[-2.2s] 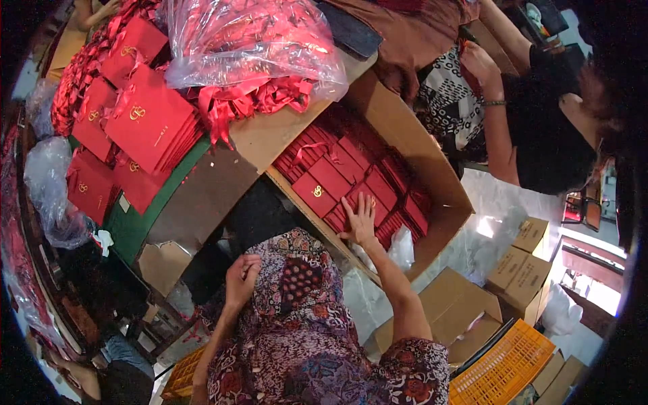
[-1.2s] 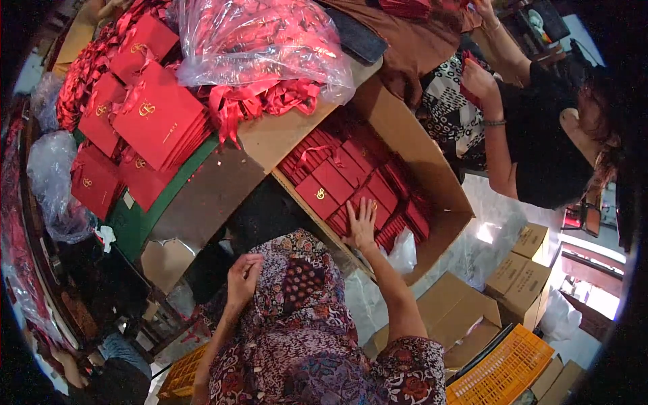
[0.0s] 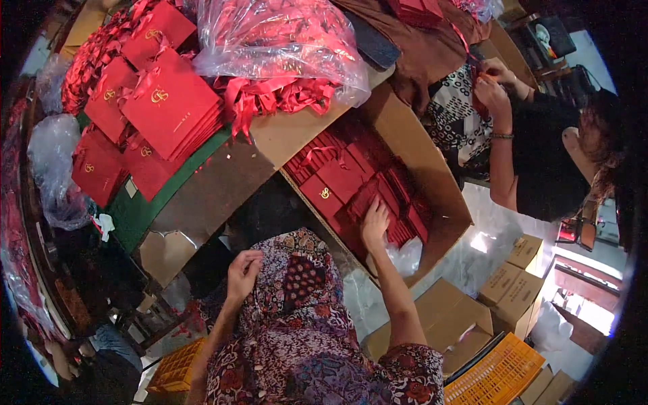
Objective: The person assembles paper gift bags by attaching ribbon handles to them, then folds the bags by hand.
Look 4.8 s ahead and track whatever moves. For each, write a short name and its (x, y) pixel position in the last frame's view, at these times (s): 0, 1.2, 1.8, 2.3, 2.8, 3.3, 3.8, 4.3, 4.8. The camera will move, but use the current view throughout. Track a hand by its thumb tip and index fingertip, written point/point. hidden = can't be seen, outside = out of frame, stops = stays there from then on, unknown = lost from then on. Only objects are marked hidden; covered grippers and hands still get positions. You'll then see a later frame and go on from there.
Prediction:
stack of flat red paper bags: (369, 202) (369, 207) (374, 199) (366, 211) (369, 216) (180, 230) (163, 231) (175, 225) (152, 230)
left hand: (257, 260)/(259, 253) (258, 260)/(259, 253) (257, 259)/(258, 253) (260, 258)/(260, 251) (261, 250)/(259, 238) (184, 251)/(145, 220) (180, 250)/(136, 225) (181, 245)/(143, 224) (155, 238)/(149, 230)
right hand: (371, 212)/(378, 196) (352, 228)/(364, 198) (373, 204)/(385, 190) (378, 220)/(386, 204) (380, 235)/(389, 217) (213, 239)/(200, 214) (188, 247)/(167, 198) (198, 236)/(192, 197) (173, 219)/(180, 182)

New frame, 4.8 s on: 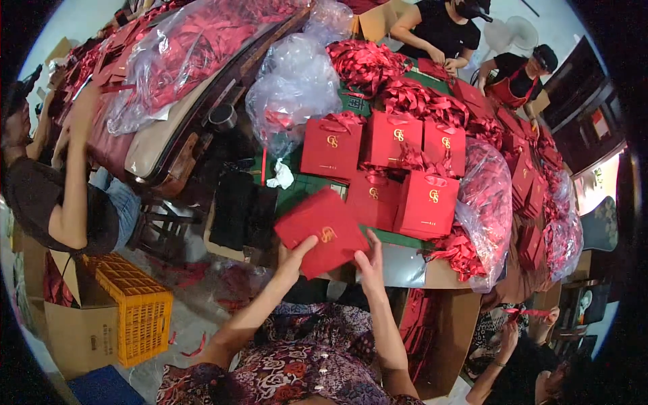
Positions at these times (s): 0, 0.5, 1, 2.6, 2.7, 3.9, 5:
stack of flat red paper bags: (322, 233) (312, 209) stops
red paper gift bag with gold logo: hidden hidden hidden (364, 259) (362, 259) (367, 257) (361, 274)
red ribbon handle: hidden hidden hidden hidden hidden (424, 258) (374, 263)
left hand: (318, 240)/(311, 226) (303, 221)/(303, 216) (301, 221)/(301, 218) (290, 242)/(291, 235) (293, 245)/(294, 238) (371, 282)/(371, 271) (365, 261)/(368, 244)
right hand: (353, 250)/(367, 231) (324, 219)/(337, 206) (328, 223)/(346, 221) (386, 270)/(384, 272) (385, 270)/(384, 272) (394, 277)/(396, 272) (379, 263)/(382, 263)

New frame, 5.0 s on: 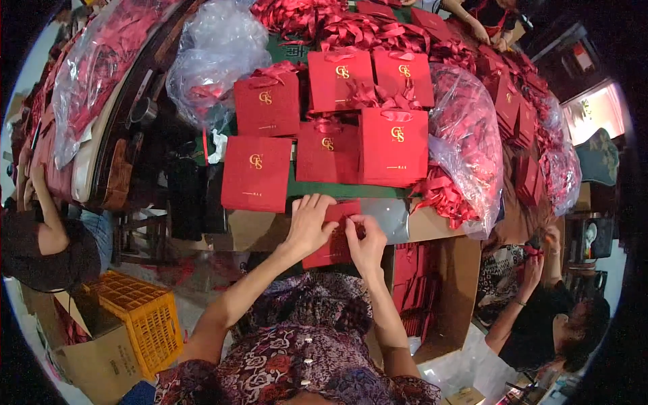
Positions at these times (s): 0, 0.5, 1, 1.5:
red paper gift bag with gold logo: (332, 237) (331, 244) (329, 252) (317, 250)
left hand: (334, 222)/(332, 202) (328, 233)/(335, 217) (329, 237)/(333, 224) (328, 246)/(333, 239)
right hand: (350, 222)/(354, 220) (345, 227)/(351, 228) (339, 230)/(347, 225) (345, 236)/(346, 233)

